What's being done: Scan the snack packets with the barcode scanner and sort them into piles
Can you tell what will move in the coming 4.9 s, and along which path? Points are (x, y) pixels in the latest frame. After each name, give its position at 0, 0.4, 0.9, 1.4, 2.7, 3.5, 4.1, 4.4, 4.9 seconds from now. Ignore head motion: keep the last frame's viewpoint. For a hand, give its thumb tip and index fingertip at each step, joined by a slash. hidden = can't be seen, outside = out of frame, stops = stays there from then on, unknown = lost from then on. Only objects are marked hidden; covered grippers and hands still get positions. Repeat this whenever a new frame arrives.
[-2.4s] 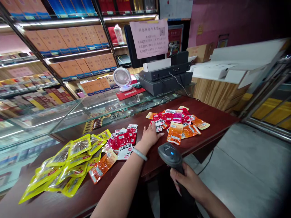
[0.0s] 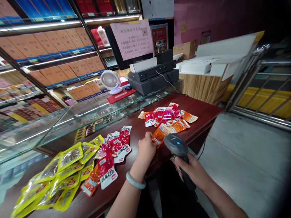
grey barcode scanner: (180, 154) (173, 156) (166, 154) (148, 158) (153, 127) (162, 128) (161, 137) (157, 140) (159, 149)
orange snack packet: (161, 133) (148, 135) (137, 138) (126, 134) (119, 136) (119, 136) (119, 136) (119, 136) hidden
red snack packet: (150, 119) (150, 119) (150, 119) (150, 119) (140, 123) (124, 126) (124, 126) (124, 126) hidden
orange snack packet: hidden hidden hidden hidden hidden (148, 114) (140, 128) (141, 129) (125, 132)
left hand: (158, 142)/(152, 137) (147, 142)/(141, 136) (139, 146)/(139, 134) (133, 143)/(133, 134) (138, 128)/(135, 126) (149, 115)/(147, 111) (143, 128)/(136, 126) (142, 130)/(138, 126) (127, 128)/(125, 127)
right hand: (174, 156)/(177, 163) (166, 158)/(168, 160) (159, 157)/(161, 159) (140, 166)/(145, 164) (148, 125)/(150, 129) (158, 126)/(158, 131) (156, 136)/(156, 139) (151, 140)/(153, 142) (153, 150)/(156, 151)

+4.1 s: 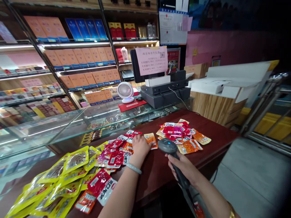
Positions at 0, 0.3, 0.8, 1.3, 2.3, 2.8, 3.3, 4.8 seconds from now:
grey barcode scanner: (173, 156) (169, 158) (171, 169) (182, 168) (167, 180) (173, 175) (177, 172) (179, 170)
orange snack packet: (151, 141) (151, 142) (136, 143) (137, 147) hidden hidden hidden hidden
red snack packet: hidden hidden hidden (163, 136) (147, 140) (135, 139) hidden hidden
orange snack packet: hidden hidden hidden hidden (164, 132) (164, 132) (162, 127) (135, 144)
left hand: (152, 141)/(144, 138) (150, 143)/(146, 138) (136, 139)/(134, 137) (164, 138)/(160, 134) (143, 141)/(142, 141) (155, 137)/(152, 135) (161, 131)/(158, 131) (160, 143)/(153, 136)
right hand: (168, 154)/(166, 156) (163, 157)/(163, 159) (165, 169)/(166, 171) (178, 168)/(175, 170) (161, 183)/(160, 182) (167, 177)/(167, 177) (171, 173)/(170, 174) (173, 170)/(173, 172)

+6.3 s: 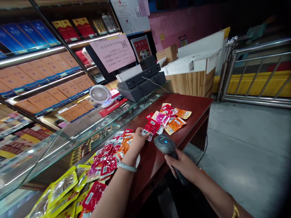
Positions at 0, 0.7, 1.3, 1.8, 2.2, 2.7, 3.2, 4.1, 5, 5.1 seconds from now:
grey barcode scanner: (169, 153) (161, 161) (167, 152) (158, 167) (155, 175) (165, 157) (167, 154) (169, 145) (165, 150) (160, 152)
red snack packet: (150, 130) (108, 152) hidden hidden hidden hidden hidden hidden hidden hidden
pink snack packet: (160, 123) (160, 123) (158, 124) (142, 137) (129, 147) (119, 145) stops
red snack packet: hidden hidden hidden (156, 129) (156, 129) (156, 129) (155, 131) (130, 131) hidden hidden
orange snack packet: hidden (161, 118) (161, 118) (161, 118) (161, 118) (161, 118) (161, 118) (162, 120) (146, 134) (139, 140)
left hand: (149, 133)/(144, 132) (114, 149)/(109, 147) (149, 122)/(148, 125) unknown
right hand: (164, 155)/(167, 157) (156, 166)/(158, 166) (162, 155)/(164, 157) (152, 173)/(158, 173) (148, 185)/(154, 180) (159, 162)/(161, 162) (161, 157)/(164, 159) (164, 148)/(166, 150) (158, 153)/(161, 154) (154, 156)/(157, 156)

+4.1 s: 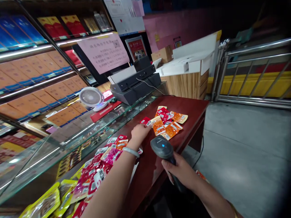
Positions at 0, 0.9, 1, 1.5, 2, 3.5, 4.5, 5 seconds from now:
grey barcode scanner: (166, 156) (161, 163) (155, 166) (155, 159) (157, 162) (175, 165) (172, 144) (168, 150)
orange snack packet: (157, 125) (141, 142) (133, 149) (130, 153) (130, 153) hidden hidden hidden
red snack packet: (146, 122) (146, 122) (146, 122) (148, 124) (141, 133) (123, 144) hidden hidden
orange snack packet: (171, 130) (171, 130) (171, 130) (171, 130) (171, 130) (156, 132) (128, 142) (128, 142)
red snack packet: hidden hidden hidden hidden hidden hidden (160, 118) (146, 138)
left hand: (152, 125)/(147, 130) (140, 148)/(134, 144) (133, 147)/(128, 146) (144, 125)/(145, 118) (140, 129)/(138, 129) (156, 131)/(151, 128) (162, 123)/(154, 122) (149, 143)/(142, 136)
right hand: (160, 160)/(162, 161) (154, 168)/(157, 168) (148, 172)/(152, 171) (148, 165)/(151, 163) (150, 167)/(154, 167) (169, 172)/(172, 170) (165, 147)/(168, 148) (161, 153)/(165, 155)

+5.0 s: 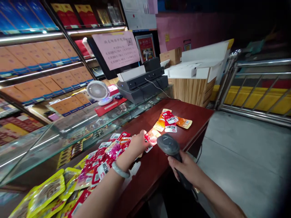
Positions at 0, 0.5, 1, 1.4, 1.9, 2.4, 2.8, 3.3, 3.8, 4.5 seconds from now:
grey barcode scanner: (172, 154) (152, 168) (178, 150) (171, 154) (163, 168) (187, 157) (189, 153) (179, 153) (166, 165) (182, 161)
red snack packet: (151, 139) (124, 145) (128, 140) hidden hidden hidden hidden hidden hidden hidden
orange snack packet: (160, 124) (160, 124) (161, 124) (153, 128) (132, 145) (132, 145) hidden hidden hidden hidden
red snack packet: (170, 117) (170, 117) (170, 117) (170, 117) (170, 117) (170, 117) (162, 116) (153, 138) (131, 142) hidden
red snack packet: (170, 128) (170, 128) (170, 128) (170, 128) (170, 128) (170, 128) (170, 128) (170, 128) (170, 128) (162, 131)
left hand: (152, 143)/(146, 136) (126, 149)/(122, 141) (159, 126)/(154, 125) (150, 131)/(146, 131) (129, 140)/(124, 138) (172, 115)/(161, 116) (164, 118)/(157, 116) (154, 136)/(149, 133) (135, 138)/(132, 134) (160, 132)/(157, 128)
right hand: (166, 156)/(168, 157) (146, 178)/(148, 172) (172, 151)/(173, 152) (164, 157)/(166, 157) (157, 176)/(159, 171) (181, 159)/(180, 158) (183, 153)/(183, 154) (171, 153)/(173, 155) (160, 171)/(161, 167) (176, 165)/(176, 164)

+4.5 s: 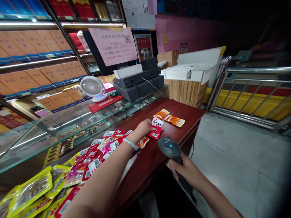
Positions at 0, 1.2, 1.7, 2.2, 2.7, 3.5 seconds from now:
grey barcode scanner: (174, 156) hidden (168, 149) (162, 160) (165, 171) (174, 198)
red snack packet: (156, 128) hidden hidden (133, 134) hidden hidden
orange snack packet: (161, 114) (162, 113) (148, 135) (128, 144) (128, 144) hidden
orange snack packet: (175, 121) (175, 121) (175, 121) (175, 121) (176, 121) (141, 151)
left hand: (154, 129)/(151, 126) (161, 117)/(155, 113) (144, 141)/(142, 133) (128, 138)/(125, 133) (176, 123)/(172, 116) (141, 150)/(137, 138)

